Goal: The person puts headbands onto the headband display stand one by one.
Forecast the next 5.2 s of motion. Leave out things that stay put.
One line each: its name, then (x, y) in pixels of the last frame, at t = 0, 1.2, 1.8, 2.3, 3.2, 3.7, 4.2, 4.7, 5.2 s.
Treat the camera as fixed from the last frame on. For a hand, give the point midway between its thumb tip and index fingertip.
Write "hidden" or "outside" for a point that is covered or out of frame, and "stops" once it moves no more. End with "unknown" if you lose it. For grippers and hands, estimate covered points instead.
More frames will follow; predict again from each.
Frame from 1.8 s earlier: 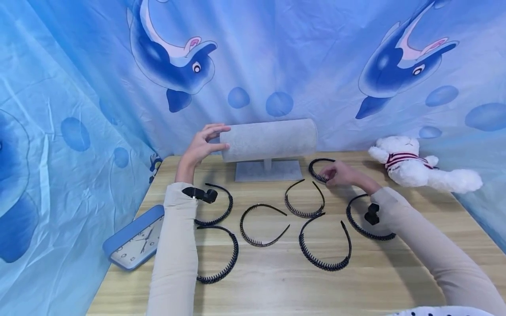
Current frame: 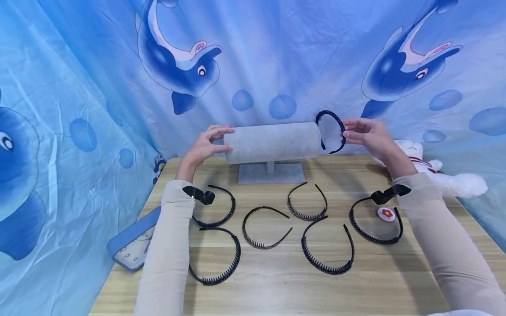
black beaded toothed headband: (330, 114) (317, 131) (316, 132) (316, 133) (314, 134) (300, 136) (288, 136) (266, 138) (250, 139)
right hand: (339, 128) (318, 138) (318, 138) (314, 127) (311, 132) (296, 134) (283, 135) (260, 137) (244, 138)

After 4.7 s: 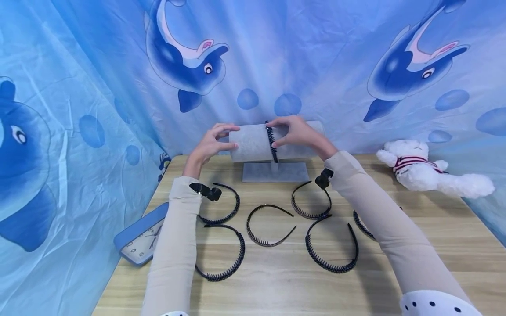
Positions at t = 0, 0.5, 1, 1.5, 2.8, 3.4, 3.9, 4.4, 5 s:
black beaded toothed headband: (271, 136) (256, 137) (247, 138) stops
pink beaded toothed headband: (311, 216) (311, 216) (311, 216) (311, 216) (311, 216) (311, 216) (311, 216) (308, 211) (311, 201)
right hand: (265, 135) (250, 136) (240, 137) (236, 137) (269, 168) (295, 200) (302, 211) (304, 210) (312, 204)

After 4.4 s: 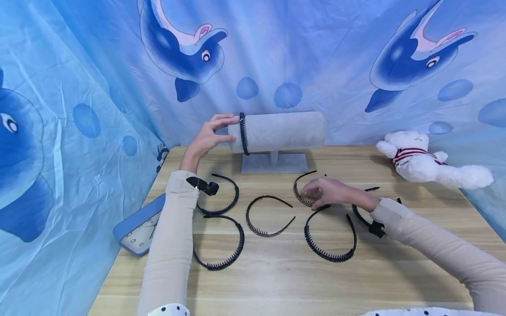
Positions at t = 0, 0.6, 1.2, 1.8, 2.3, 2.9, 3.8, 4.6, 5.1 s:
pink beaded toothed headband: (308, 203) (311, 193) (318, 171) (324, 156) (340, 145) (349, 138) (340, 121) (330, 121) (325, 122)
right hand: (303, 202) (312, 196) (321, 175) (330, 158) (345, 148) (352, 142) (340, 125) (327, 121) (323, 121)

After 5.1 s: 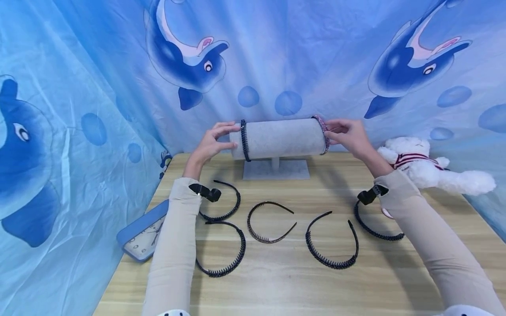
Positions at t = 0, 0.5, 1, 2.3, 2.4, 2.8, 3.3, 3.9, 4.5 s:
pink beaded toothed headband: (324, 128) (324, 130) (324, 131) (315, 132) (314, 133) (309, 134) (297, 134) (276, 136) (255, 136)
right hand: (322, 127) (323, 130) (322, 131) (312, 130) (311, 130) (304, 129) (292, 129) (270, 131) (249, 132)

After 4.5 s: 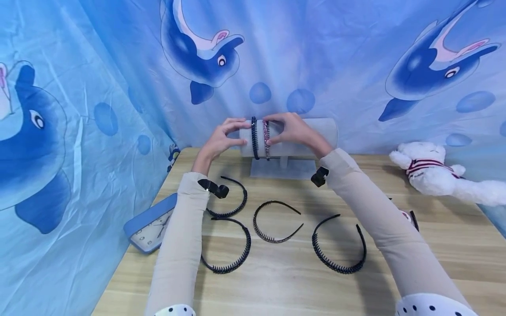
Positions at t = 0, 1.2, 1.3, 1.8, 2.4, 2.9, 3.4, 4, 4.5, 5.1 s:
thin brown toothed headband: (255, 227) (255, 227) (255, 227) (255, 227) (255, 227) (255, 227) (257, 226) (265, 216) (278, 195) (298, 181)
right hand: (260, 130) (253, 128) (253, 128) (255, 128) (261, 155) (264, 197) (260, 207) (276, 198) (294, 189) (318, 182)

